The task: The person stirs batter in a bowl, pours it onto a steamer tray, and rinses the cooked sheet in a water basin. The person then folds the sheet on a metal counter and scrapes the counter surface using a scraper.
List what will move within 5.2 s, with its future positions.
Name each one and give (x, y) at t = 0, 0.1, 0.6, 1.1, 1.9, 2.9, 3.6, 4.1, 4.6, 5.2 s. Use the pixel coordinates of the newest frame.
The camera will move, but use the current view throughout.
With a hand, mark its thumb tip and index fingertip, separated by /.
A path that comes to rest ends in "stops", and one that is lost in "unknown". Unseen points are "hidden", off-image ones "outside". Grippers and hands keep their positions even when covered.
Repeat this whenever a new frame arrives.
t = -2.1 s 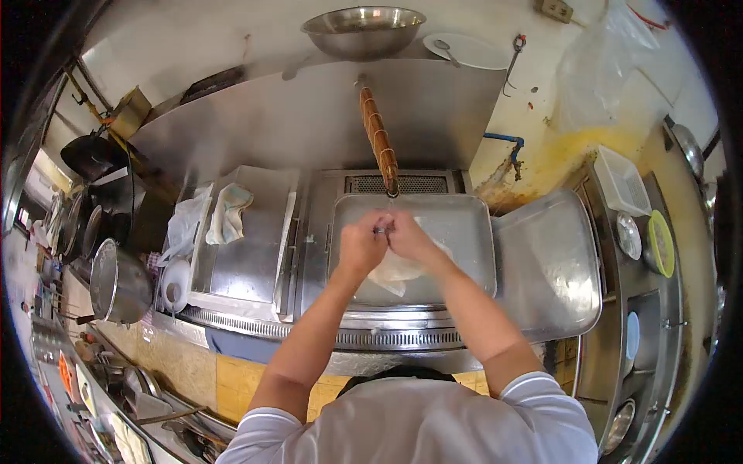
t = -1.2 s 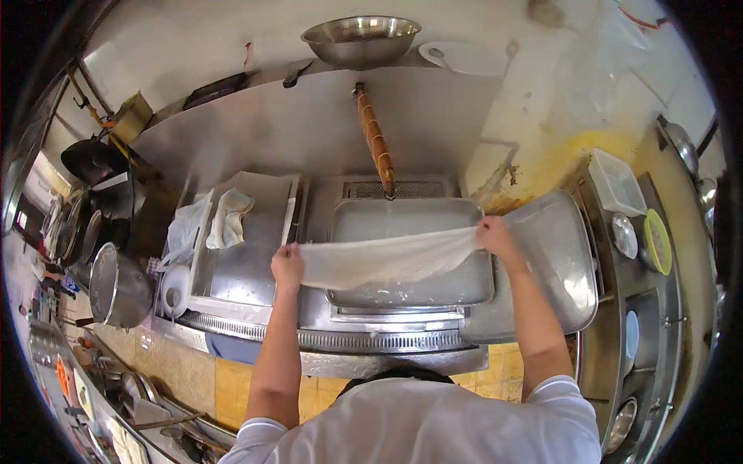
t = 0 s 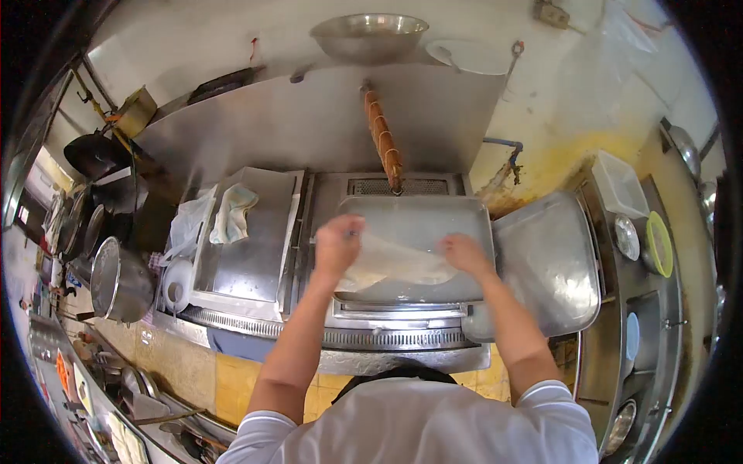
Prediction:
white steaming cloth: (395, 263) (395, 267) (383, 258) (393, 268) (386, 262) (400, 261) (393, 266) (386, 258) (376, 251) (410, 266)
left hand: (354, 227)/(359, 218) (388, 233)/(396, 223) (372, 207)/(372, 203) (373, 272)/(370, 270) (338, 241)/(328, 238) (361, 199)/(360, 203) (362, 221)/(374, 204) (347, 216)/(357, 203) (327, 209)/(330, 202) (400, 225)/(399, 223)
right hand: (446, 249)/(442, 245) (409, 235)/(400, 227) (397, 235)/(393, 239) (439, 271)/(442, 270) (446, 239)/(442, 241) (452, 252)/(449, 246) (395, 236)/(391, 236) (401, 237)/(399, 235) (416, 249)/(414, 244) (412, 226)/(409, 223)

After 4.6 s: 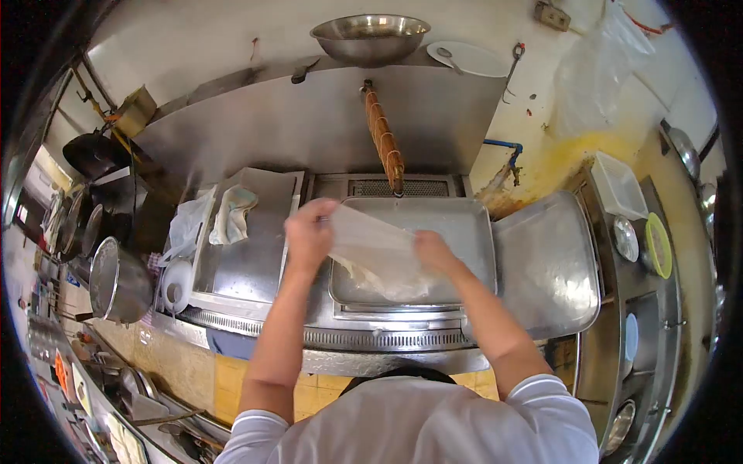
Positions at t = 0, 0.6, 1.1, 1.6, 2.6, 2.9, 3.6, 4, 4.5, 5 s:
white steaming cloth: (377, 253) (411, 269) (399, 270) (396, 264) (424, 256) (417, 235) (413, 238) (414, 244) (404, 252) (404, 252)
left hand: (329, 211)/(332, 203) (401, 226)/(400, 225) (350, 236)/(355, 225) (369, 222)/(367, 220) (382, 272)/(377, 276) (307, 237)/(300, 242) (356, 186)/(346, 174) (362, 286)/(358, 283) (421, 219)/(414, 219) (338, 301)/(328, 297)
right hand: (417, 250)/(415, 246) (413, 228)/(410, 225) (425, 245)/(422, 239) (408, 235)/(407, 236) (458, 188)/(457, 194) (557, 165)/(549, 166) (488, 195)/(489, 187) (474, 289)/(475, 283) (409, 277)/(409, 280) (373, 196)/(379, 205)

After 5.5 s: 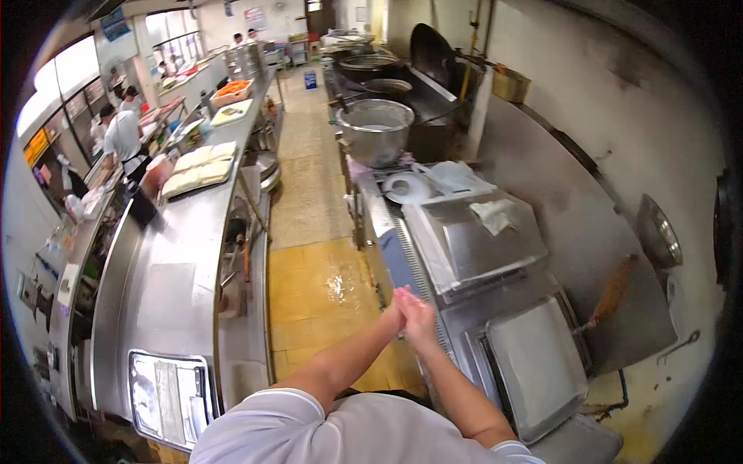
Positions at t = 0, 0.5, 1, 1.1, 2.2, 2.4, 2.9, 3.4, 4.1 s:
left hand: (413, 286)/(427, 293) (281, 249)/(303, 246) (238, 250)/(249, 254) (239, 259)/(244, 263) (218, 272)/(217, 278) (173, 301)/(174, 304) (133, 321)/(134, 326) (137, 320)/(136, 323) (129, 314)/(129, 317)
right hand: (403, 302)/(399, 291) (257, 261)/(259, 245) (251, 248)/(253, 250) (248, 252)/(251, 253) (234, 243)/(229, 237) (207, 239)/(204, 233) (151, 268)/(150, 263) (134, 276)/(134, 272) (140, 295)/(142, 301)

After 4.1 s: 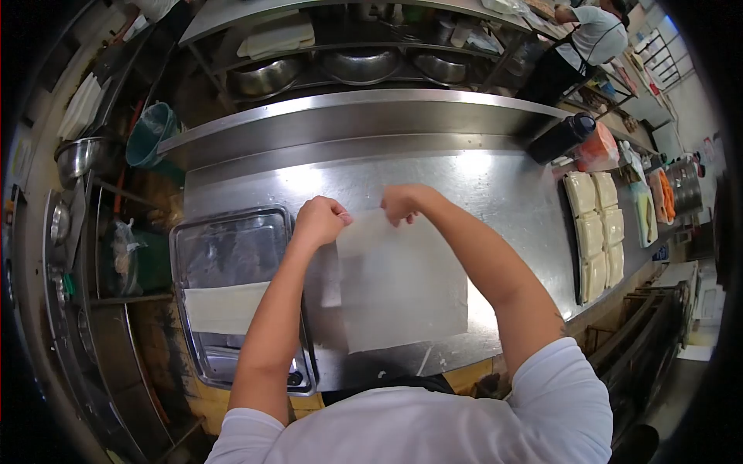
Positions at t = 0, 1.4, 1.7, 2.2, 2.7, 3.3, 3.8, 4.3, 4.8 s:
thin rice noodle sheet: (402, 278) (409, 300) (404, 303) (408, 301) (405, 298) (405, 302) (406, 298) (413, 315) (416, 345)
left hand: (348, 219)/(342, 216) (347, 322)/(347, 316) (344, 319)/(344, 312) (339, 283)/(337, 275) (362, 274)/(353, 269) (361, 281)/(352, 279) (360, 276)/(353, 273) (359, 306)/(354, 298) (360, 384)/(365, 375)
right hand: (396, 224)/(388, 218) (468, 302)/(463, 291) (444, 278)/(460, 253) (349, 301)/(362, 268) (444, 278)/(462, 255) (392, 282)/(390, 272) (463, 262)/(458, 261) (484, 285)/(481, 283) (476, 354)/(474, 347)

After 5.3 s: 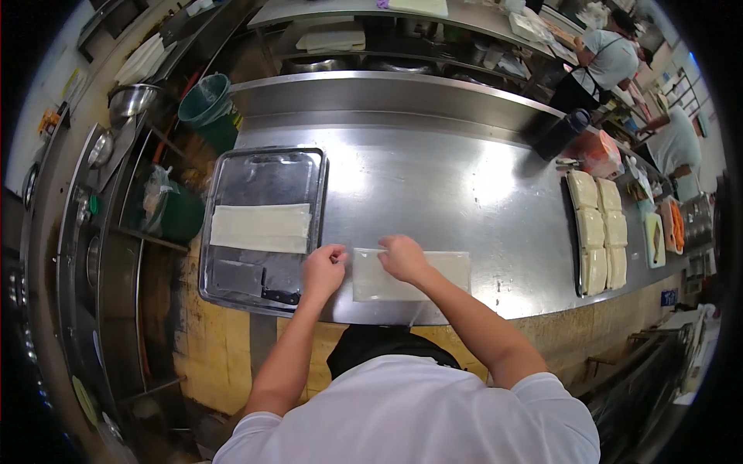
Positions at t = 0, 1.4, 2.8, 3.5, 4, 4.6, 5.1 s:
thin rice noodle sheet: (411, 276) (442, 285) (280, 269) (258, 225) stops
left hand: (344, 257)/(342, 251) (404, 254)/(392, 261) (228, 245)/(230, 251) (205, 201)/(208, 206) (212, 206)/(213, 209) (202, 231)/(194, 225) (269, 271)/(269, 258)
right hand: (381, 255)/(383, 245) (480, 336)/(480, 331) (314, 266)/(310, 259) (284, 219)/(284, 212) (289, 222)/(289, 216) (288, 230)/(300, 218) (305, 277)/(314, 265)

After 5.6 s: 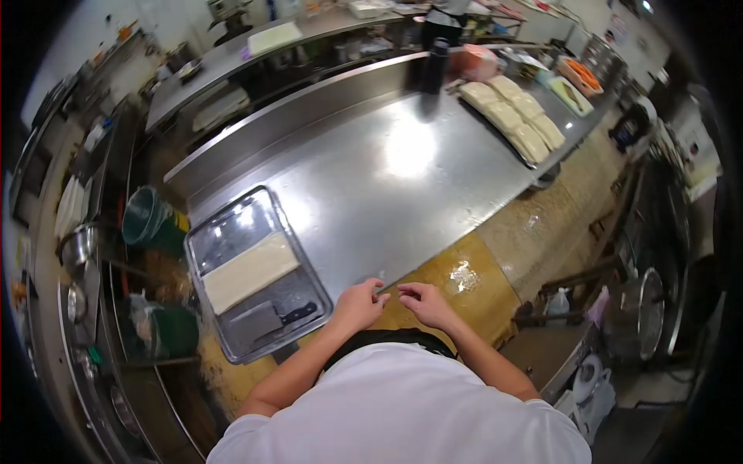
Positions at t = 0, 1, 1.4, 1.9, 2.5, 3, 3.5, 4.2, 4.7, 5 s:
black-handled metal scraper: hidden hidden hidden hidden hidden hidden outside (474, 289) (498, 227) (495, 207)
left hand: (388, 297)/(379, 286) (565, 356)/(568, 351) (558, 408)/(562, 410) outside outside outside (499, 463)/(501, 456) (407, 296)/(408, 286) (430, 241)/(428, 234) (441, 198)/(437, 191)
right hand: (402, 299)/(400, 289) (566, 359)/(566, 357) (553, 413)/(552, 413) outside outside unknown

